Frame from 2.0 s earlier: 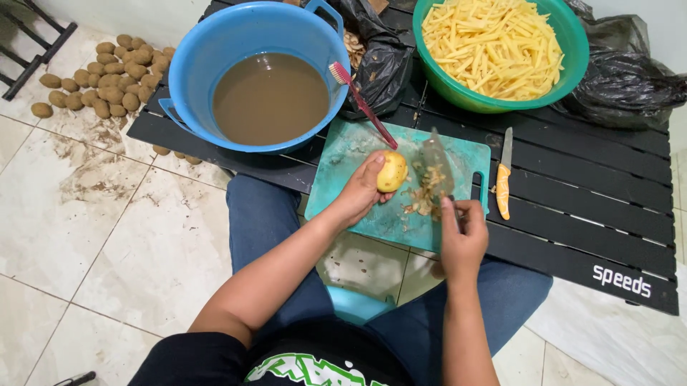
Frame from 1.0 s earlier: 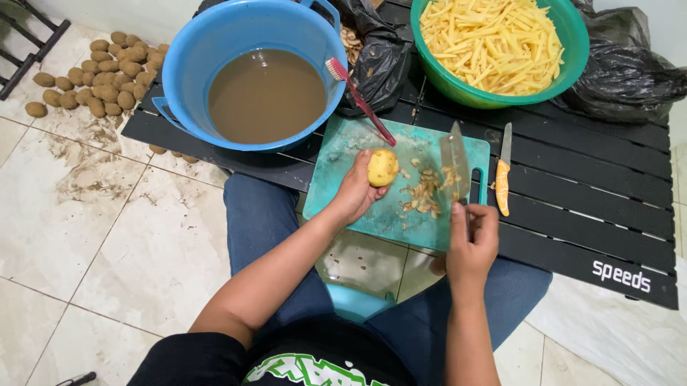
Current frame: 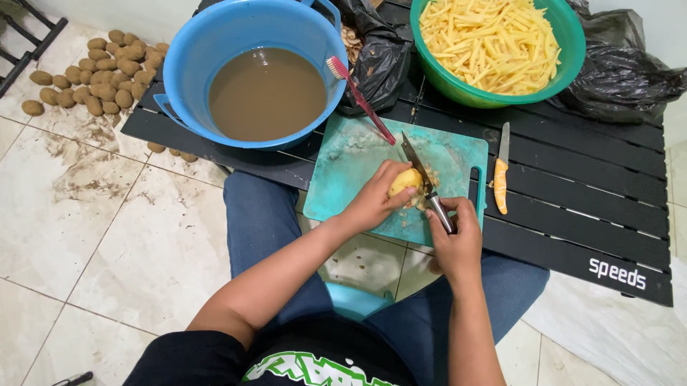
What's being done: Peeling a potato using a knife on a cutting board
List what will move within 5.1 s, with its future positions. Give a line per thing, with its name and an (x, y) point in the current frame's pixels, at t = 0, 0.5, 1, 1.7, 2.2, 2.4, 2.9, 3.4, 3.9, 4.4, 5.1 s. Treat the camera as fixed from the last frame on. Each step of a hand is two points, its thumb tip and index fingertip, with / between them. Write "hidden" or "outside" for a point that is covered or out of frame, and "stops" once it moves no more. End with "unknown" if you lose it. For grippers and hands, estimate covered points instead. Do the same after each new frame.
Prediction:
partly peeled yellow potato: (405, 184) (403, 179) (411, 191) (411, 190) (398, 176) (398, 178) (404, 182) (403, 182) (397, 177) (383, 166) (386, 173)
wide slotted steel peeling knife: (425, 180) (433, 180) (426, 176) (421, 193) (450, 185) (434, 182) (428, 190) (460, 186) (425, 209) (444, 197) (412, 194)
left hand: (416, 194)/(411, 167) (408, 190)/(407, 164) (419, 206)/(421, 176) (418, 204)/(418, 172) (402, 186)/(399, 160) (403, 186)/(401, 161) (412, 193)/(410, 164) (411, 191)/(409, 165) (408, 191)/(397, 165) (370, 157)/(381, 147) (378, 156)/(388, 156)
right hand: (430, 212)/(441, 206) (436, 210)/(450, 200) (430, 210)/(441, 199) (429, 218)/(436, 207) (459, 220)/(466, 211) (446, 217)/(452, 208) (432, 225)/(441, 211) (477, 211)/(467, 208) (441, 233)/(436, 224) (446, 231)/(449, 216) (424, 220)/(424, 216)

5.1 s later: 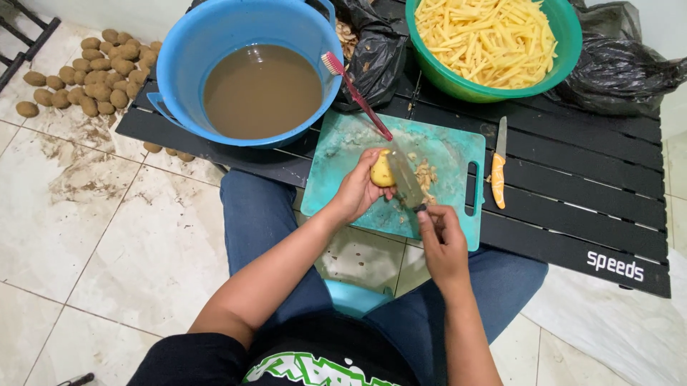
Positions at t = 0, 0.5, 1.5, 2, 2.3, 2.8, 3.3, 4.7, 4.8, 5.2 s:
partly peeled yellow potato: (384, 169) (391, 179) (388, 168) (392, 178) (395, 173) (393, 171) (389, 164) (392, 180) (396, 180) (391, 160)
wide slotted steel peeling knife: (411, 190) (422, 183) (402, 195) (424, 180) (434, 189) (424, 185) (401, 190) (407, 173) (418, 167) (400, 185)
left hand: (376, 153)/(386, 152) (383, 165)/(393, 161) (374, 156)/(384, 159) (381, 164)/(393, 161) (383, 162)/(394, 153) (383, 162)/(390, 151) (374, 154)/(378, 158) (382, 161)/(393, 163) (385, 164)/(397, 165) (371, 153)/(385, 151)
right hand: (423, 216)/(423, 213) (431, 208)/(432, 210) (413, 219)/(420, 219) (435, 201)/(435, 203) (450, 204)/(424, 210) (438, 209)/(433, 206) (410, 215)/(417, 212) (416, 198)/(418, 200) (426, 190)/(428, 192) (409, 211)/(418, 209)

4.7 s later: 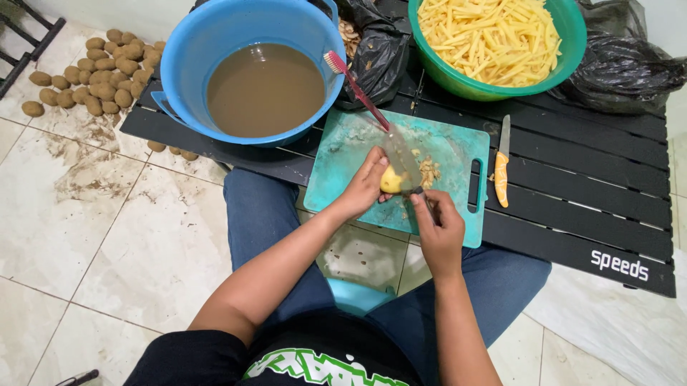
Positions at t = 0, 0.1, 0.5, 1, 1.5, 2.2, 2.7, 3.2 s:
partly peeled yellow potato: (393, 179) (397, 179) (392, 159) (396, 173) (391, 167) (388, 175) (392, 171) (384, 171)
wide slotted steel peeling knife: (408, 172) (419, 165) (401, 184) (427, 164) (401, 185) (407, 172) (429, 163) (407, 176)
left hand: (383, 160)/(394, 162) (386, 163)/(398, 164) (372, 151)/(386, 150) (379, 163)/(395, 153) (372, 155)/(388, 155) (379, 160)/(394, 156) (376, 158)/(394, 153) (376, 151)/(388, 152)
right hand: (417, 196)/(419, 198) (427, 189)/(429, 190) (410, 209)/(419, 207) (435, 189)/(436, 193) (405, 210)/(414, 211) (418, 196)/(416, 208) (436, 188)/(435, 195) (410, 201)/(413, 206)

